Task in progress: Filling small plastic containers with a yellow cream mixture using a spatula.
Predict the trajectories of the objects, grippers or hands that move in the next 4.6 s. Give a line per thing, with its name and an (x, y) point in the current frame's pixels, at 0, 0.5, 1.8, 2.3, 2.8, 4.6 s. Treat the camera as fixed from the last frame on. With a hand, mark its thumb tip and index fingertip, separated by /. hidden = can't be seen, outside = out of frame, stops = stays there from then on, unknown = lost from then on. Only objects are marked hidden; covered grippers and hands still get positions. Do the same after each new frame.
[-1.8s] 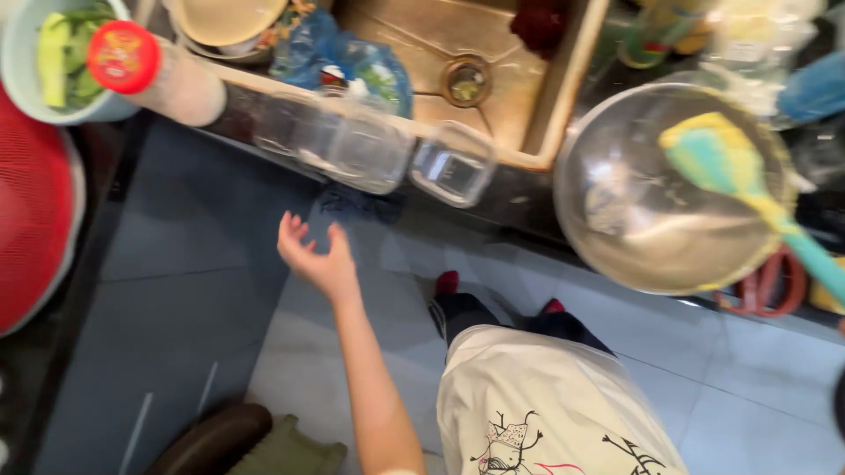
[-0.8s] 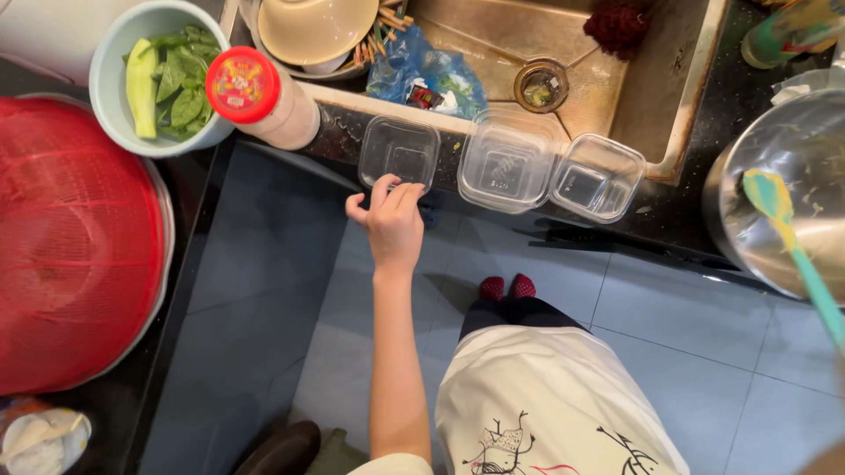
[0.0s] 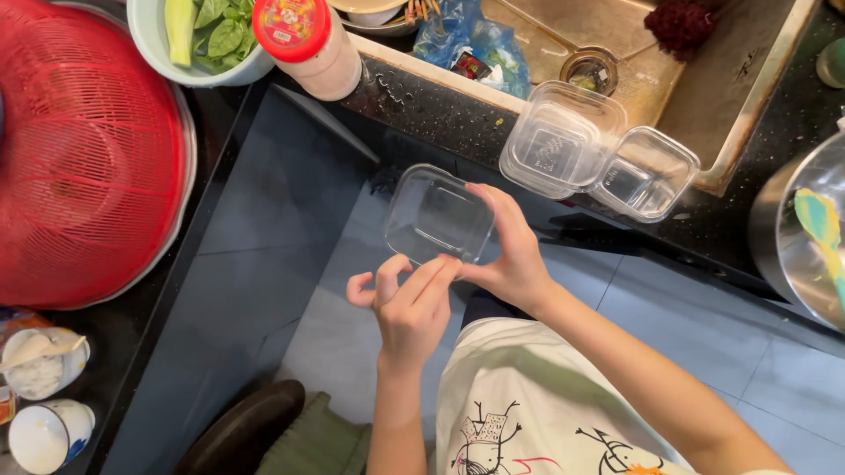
clear square plastic container: (440, 218) (610, 298) outside (814, 370) (838, 369) outside
clear square plastic container: (440, 218) (581, 286) (498, 156) stops
teal silicone spatula: (832, 257) (832, 257) (832, 257) (805, 318) outside hidden
left hand: (442, 267)/(455, 262) (622, 340)/(563, 258) outside (796, 427)/(799, 303) (831, 426)/(814, 293) outside
right hand: (447, 266)/(474, 186) (558, 337)/(646, 265) outside (821, 400)/outside outside unknown

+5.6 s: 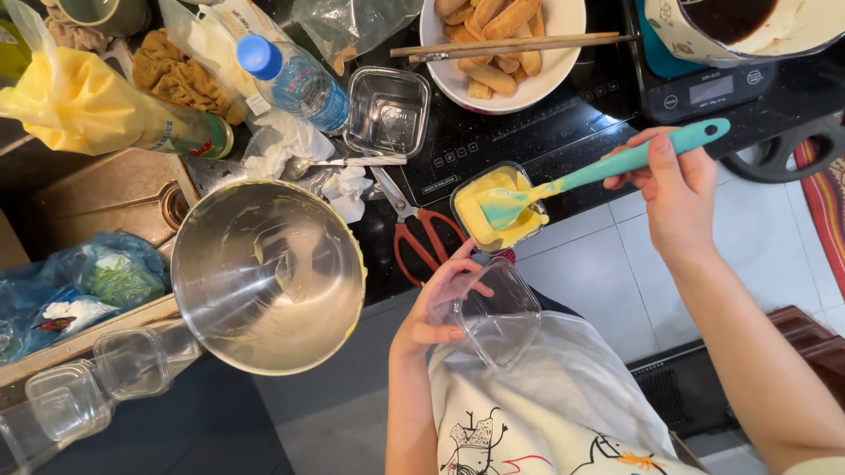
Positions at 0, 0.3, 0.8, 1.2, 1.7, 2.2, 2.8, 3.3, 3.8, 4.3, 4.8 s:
clear square plastic container: (488, 311) (472, 310) (435, 290) (453, 261) (468, 280) (425, 284) (431, 300) (439, 296) (413, 303) (412, 284) (456, 260)
teal silicone spatula: (601, 170) (616, 168) (662, 165) (635, 216) (559, 357) (658, 220) (571, 160) (575, 152) (582, 150) (626, 138) (610, 212)
left hand: (455, 337)/(477, 267) (436, 340)/(459, 266) (410, 320)/(400, 255) (401, 265)/(416, 220) (393, 259)/(446, 215) (360, 277)/(417, 232) (371, 280)/(437, 246) (380, 275)/(445, 246) (355, 285)/(420, 247) (349, 283)/(396, 240) (380, 252)/(425, 203)
right hand: (662, 136)/(636, 144) (693, 133)/(664, 146) (783, 140)/(745, 154) unknown

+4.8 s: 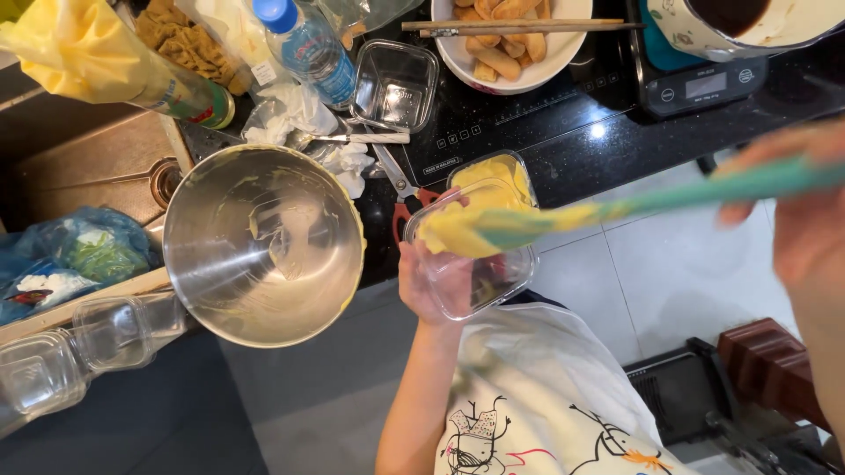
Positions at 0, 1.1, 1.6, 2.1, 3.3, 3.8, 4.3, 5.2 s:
clear square plastic container: (473, 253) (461, 256) (438, 264) (448, 281) (444, 282) (434, 250) (472, 233) (491, 252)
teal silicone spatula: (640, 206) (655, 230) (695, 182) (623, 180) (613, 168) (674, 153) (644, 212) (630, 291)
left hand: (399, 242)/(443, 196) (395, 242)/(447, 206) (375, 252)/(436, 214) (393, 256)/(454, 226) (392, 254)/(457, 225) (377, 244)/(423, 213) (406, 227)/(443, 190) (420, 238)/(486, 187)
right hand: outside/(790, 209) (796, 233)/(782, 228) (832, 195)/(802, 190) (689, 168)/(681, 157) (702, 131)/(675, 145) (816, 120)/(783, 138) outside/(779, 215) (802, 339)/(762, 318)

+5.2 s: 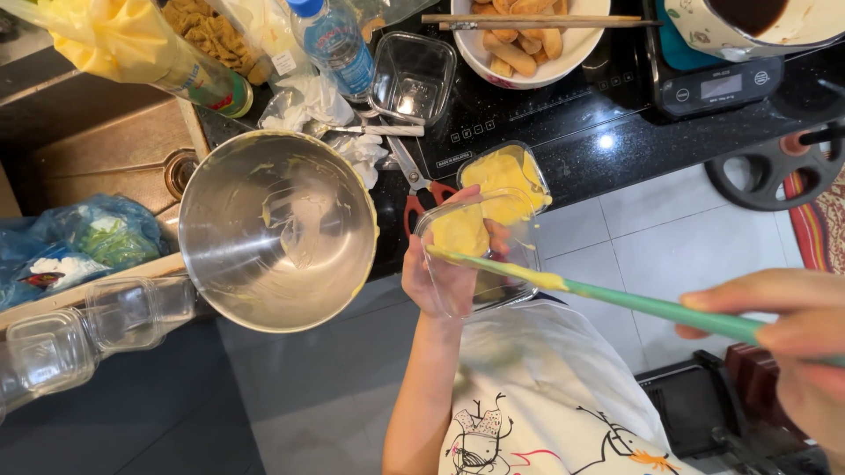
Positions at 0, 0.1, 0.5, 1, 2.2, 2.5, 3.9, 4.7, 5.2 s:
clear square plastic container: (478, 253) (484, 255) (459, 251) (436, 266) (440, 279) (435, 278) (474, 253) (470, 213) (481, 217)
teal silicone spatula: (607, 296) (608, 288) (639, 270) (671, 164) (585, 132) (585, 134) hidden (612, 195) (649, 204)
left hand: (409, 237)/(477, 190) (411, 238)/(478, 193) (393, 244)/(446, 202) (375, 255)/(436, 217) (387, 253)/(450, 229) (382, 253)/(447, 228) (399, 247)/(443, 203) (409, 220)/(456, 172) (411, 237)/(457, 193)
right hand: (767, 347)/(731, 325) (781, 326)/(726, 303) (809, 283)/(765, 270) (821, 148)/(759, 156) (641, 78)/(619, 100) (647, 76)/(625, 98) unknown

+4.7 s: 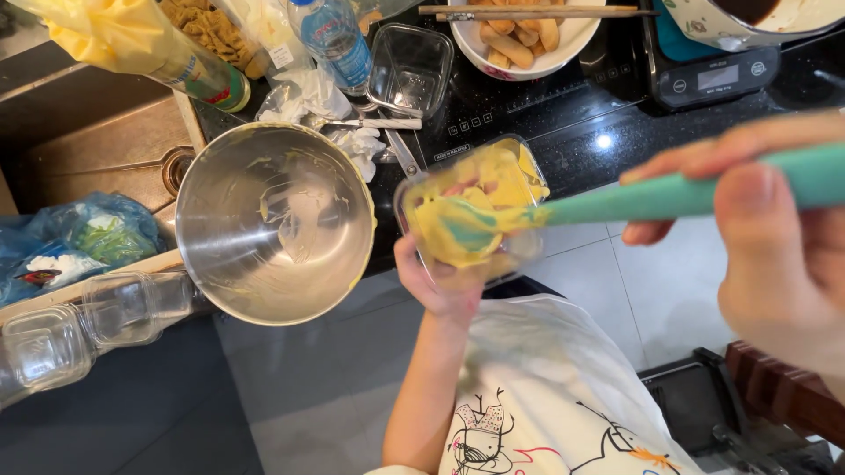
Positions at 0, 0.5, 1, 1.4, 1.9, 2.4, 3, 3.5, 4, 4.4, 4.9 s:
clear square plastic container: (469, 222) (480, 226) (526, 300) (516, 309) (483, 276) (497, 272) (439, 297) (455, 297) (465, 287) (464, 285) (447, 283)
teal silicone spatula: (607, 205) (645, 214) (710, 339) (677, 326) (593, 275) (613, 234) (689, 123) (597, 126) (596, 119) (610, 141) (638, 140)
left hand: (408, 230)/(454, 181) (411, 247)/(455, 203) (439, 274)/(524, 250) (446, 274)/(524, 245) (413, 255)/(462, 205) (425, 234)/(487, 229) (376, 267)/(420, 247) (406, 249)/(476, 226) (415, 243)/(482, 217) (416, 240)/(481, 216) (395, 243)/(459, 225)
right hand: (755, 175)/(717, 159) (807, 155)/(744, 167) outside/(795, 310) (791, 368)/(724, 328) (717, 269)/(683, 242) (694, 226)/(635, 218) (837, 47)/(796, 72) (628, 98)/(610, 104) (634, 72)/(614, 87) (670, 83)/(649, 98) (730, 80)/(707, 101)

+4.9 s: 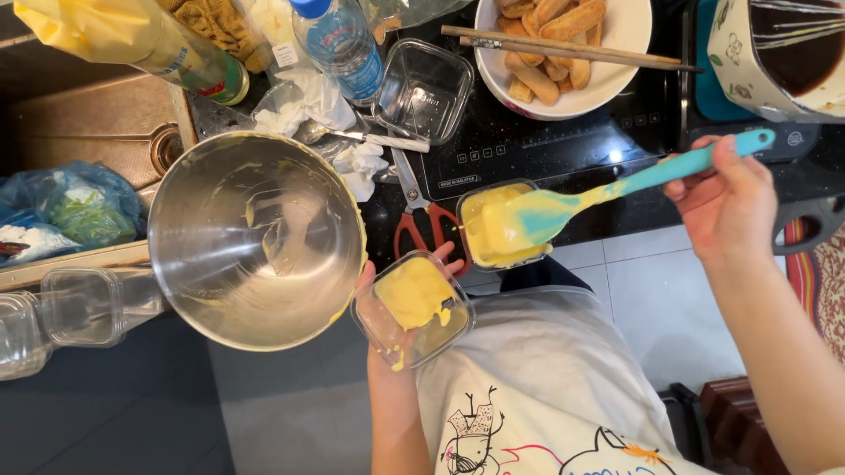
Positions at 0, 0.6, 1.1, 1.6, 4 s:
clear square plastic container: (413, 309) (418, 270) (456, 292) (448, 304) (619, 239)
teal silicone spatula: (627, 185) (673, 174) (562, 331) (566, 387) (805, 275)
left hand: (365, 261)/(433, 250) (360, 260)/(403, 251) (382, 255)/(451, 245) (377, 262)/(444, 253) (632, 271)/(585, 216)
right hand: (729, 140)/(703, 156) (828, 166)/(799, 177) (720, 422)/(705, 398) (688, 463)/(666, 474) outside

